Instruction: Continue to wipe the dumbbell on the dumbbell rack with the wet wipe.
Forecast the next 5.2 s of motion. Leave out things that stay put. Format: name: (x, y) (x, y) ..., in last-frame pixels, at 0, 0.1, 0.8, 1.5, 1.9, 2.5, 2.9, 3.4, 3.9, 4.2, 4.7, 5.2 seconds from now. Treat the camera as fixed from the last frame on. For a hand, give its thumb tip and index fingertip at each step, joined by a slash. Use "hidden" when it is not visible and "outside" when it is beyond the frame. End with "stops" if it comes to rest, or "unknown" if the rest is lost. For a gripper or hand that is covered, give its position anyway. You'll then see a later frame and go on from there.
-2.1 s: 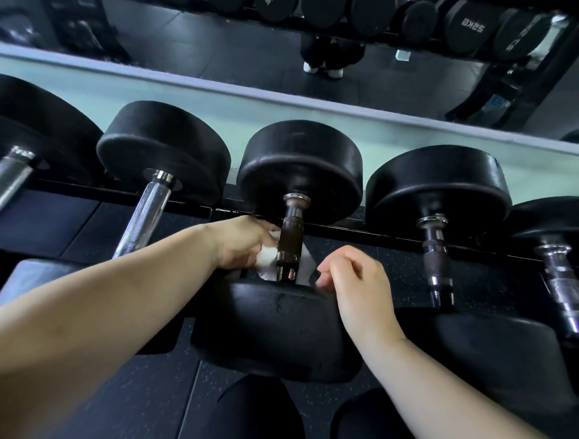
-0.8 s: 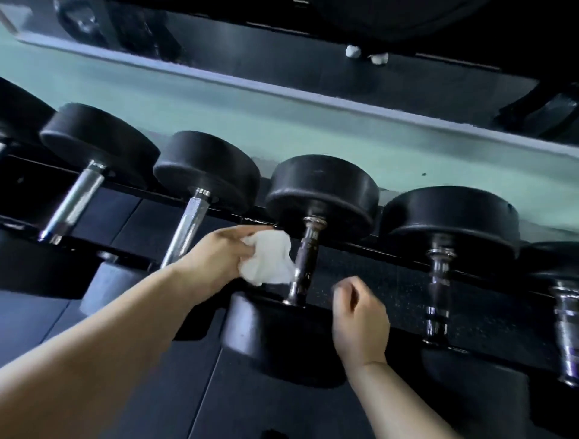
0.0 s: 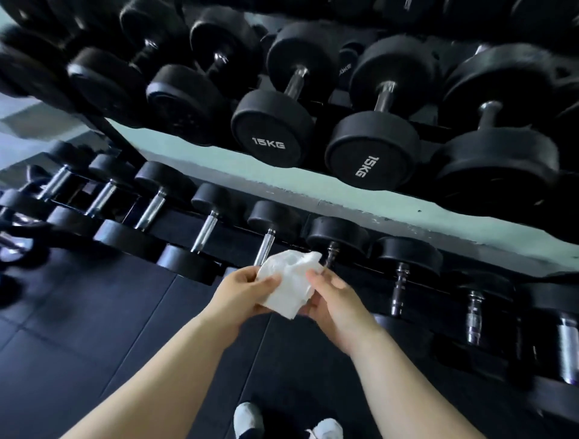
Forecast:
white wet wipe: (289, 281) (286, 289) (181, 255) (231, 286) (265, 242) (258, 258) (258, 257) (263, 244) (270, 249) (264, 268) (263, 266) (265, 252)
left hand: (280, 276)/(282, 280) (278, 280)/(278, 284) (167, 256)/(163, 254) (220, 273)/(218, 266) (244, 265)/(243, 264) (240, 268)/(238, 272) stops
right hand: (296, 273)/(291, 267) (282, 292)/(278, 284) (192, 268)/(182, 260) (239, 281)/(236, 277) (274, 244)/(271, 243) (254, 257)/(254, 259) (253, 253)/(257, 253) (259, 246)/(261, 245) (270, 240)/(266, 244) (261, 262)/(260, 262) (261, 257)/(258, 259) (265, 243)/(263, 249)

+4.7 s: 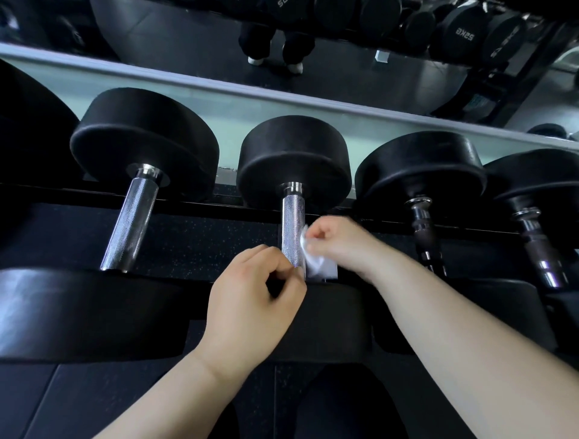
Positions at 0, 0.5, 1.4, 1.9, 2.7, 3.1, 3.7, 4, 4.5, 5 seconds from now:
white wet wipe: (316, 259) (310, 228) (249, 218) (281, 251) (282, 233) (285, 207) (300, 219) (302, 237) (286, 219) (282, 236)
left hand: (299, 271)/(290, 288) (300, 266)/(286, 287) (245, 209)/(240, 209) (289, 243)/(286, 237) (290, 232)/(286, 225) (289, 201)/(292, 202) (275, 218)/(290, 211) (273, 237)/(287, 228) (271, 214)/(286, 211) (264, 227)/(283, 226)
right hand: (301, 242)/(305, 244) (302, 208)/(302, 221) (329, 229)/(321, 227) (328, 251)/(313, 261) (327, 254)/(314, 265) (324, 250)/(312, 266) (329, 256)/(315, 267) (330, 257)/(316, 268) (328, 256)/(318, 268) (326, 254)/(319, 267)

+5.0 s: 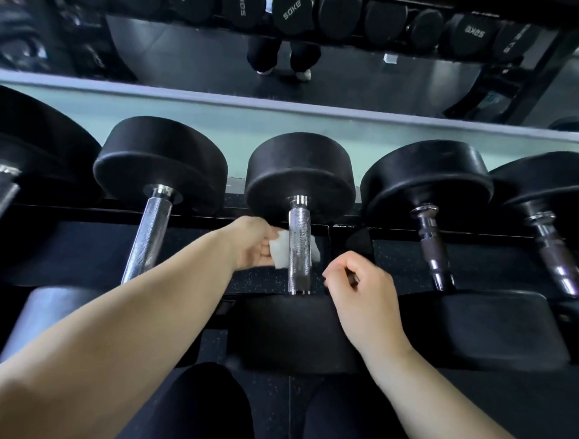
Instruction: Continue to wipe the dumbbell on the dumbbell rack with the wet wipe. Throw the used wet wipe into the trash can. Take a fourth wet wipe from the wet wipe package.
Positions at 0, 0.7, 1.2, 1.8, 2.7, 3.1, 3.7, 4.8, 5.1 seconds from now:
white wet wipe: (288, 249) hidden hidden hidden hidden hidden outside hidden hidden
left hand: (271, 240)/(289, 239) (406, 134)/(508, 103) unknown

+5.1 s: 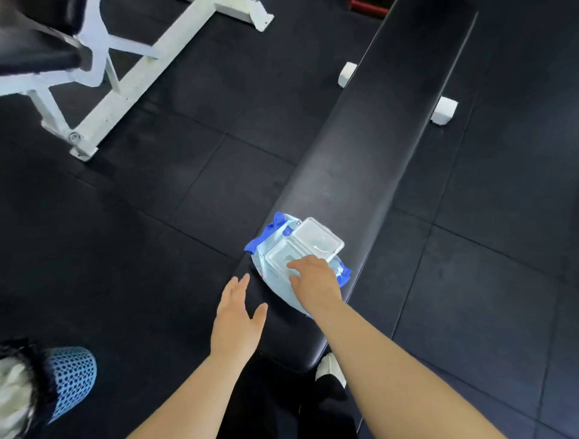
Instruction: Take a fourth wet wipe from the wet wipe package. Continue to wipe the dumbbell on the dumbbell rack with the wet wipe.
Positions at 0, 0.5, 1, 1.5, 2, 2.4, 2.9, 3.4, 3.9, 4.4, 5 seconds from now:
white wet wipe: hidden hidden hidden hidden (305, 264) (306, 260) (329, 269) (448, 416) hidden hidden hidden
left hand: (263, 298)/(244, 266) (277, 277)/(265, 237) (276, 278)/(266, 238) (286, 284)/(277, 239) (292, 274)/(289, 230) (290, 271)/(289, 229) (294, 258)/(296, 237) (451, 395)/(441, 428) unknown
right hand: (293, 269)/(287, 258) (299, 257)/(299, 261) (297, 260)/(298, 264) (292, 274)/(293, 275) (300, 263)/(303, 260) (314, 253)/(309, 253) (350, 252)/(342, 254) (429, 421)/(508, 406) unknown

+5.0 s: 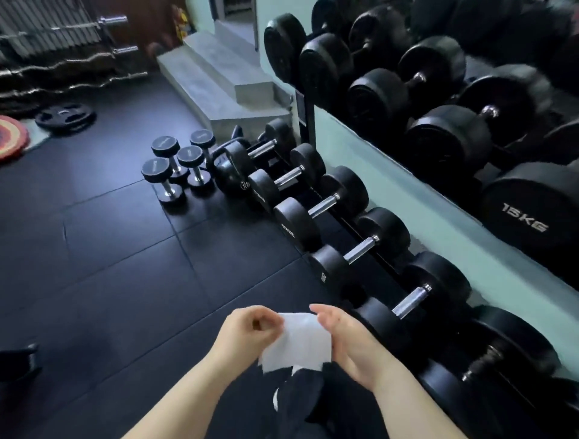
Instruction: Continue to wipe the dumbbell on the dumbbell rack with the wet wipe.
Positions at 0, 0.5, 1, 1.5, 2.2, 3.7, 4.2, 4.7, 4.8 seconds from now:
white wet wipe: (297, 341) (330, 237) (377, 271) (362, 245) (355, 245) (373, 257) (370, 249) (361, 255) (353, 261)
left hand: (279, 325)/(287, 327) (320, 227)/(326, 221) (338, 245)/(338, 242) (338, 254)/(335, 254) stops
right hand: (308, 313)/(302, 311) (337, 238)/(339, 228) (383, 269)/(388, 267) (359, 245)/(356, 244) (356, 246)/(347, 242) (370, 251)/(371, 249) (367, 248)/(366, 242) (360, 251)/(357, 249) (351, 259)/(350, 259)

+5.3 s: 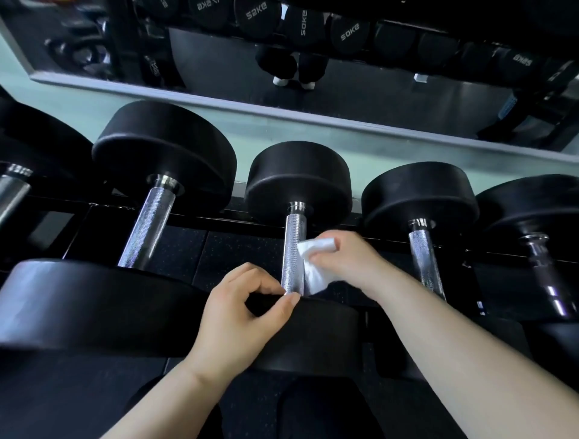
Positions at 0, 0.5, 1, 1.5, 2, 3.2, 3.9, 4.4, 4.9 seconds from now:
white wet wipe: (317, 262) (276, 244) (274, 258) (271, 273) (270, 270) (267, 269) (235, 242) (163, 192) (141, 233)
left hand: (298, 297)/(291, 299) (251, 221)/(258, 220) (284, 234)/(285, 227) (285, 258)/(292, 252) (279, 251)/(283, 247) (255, 264)/(284, 254) (226, 225)/(230, 179) (87, 231)/(101, 245) (71, 238)/(91, 257)
right hand: (310, 256)/(304, 257) (304, 239)/(306, 231) (314, 255)/(307, 265) (315, 258)/(306, 268) (313, 261)/(305, 272) (316, 260)/(310, 273) (278, 227)/(294, 200) (163, 178)/(151, 177) (142, 223)/(142, 213)

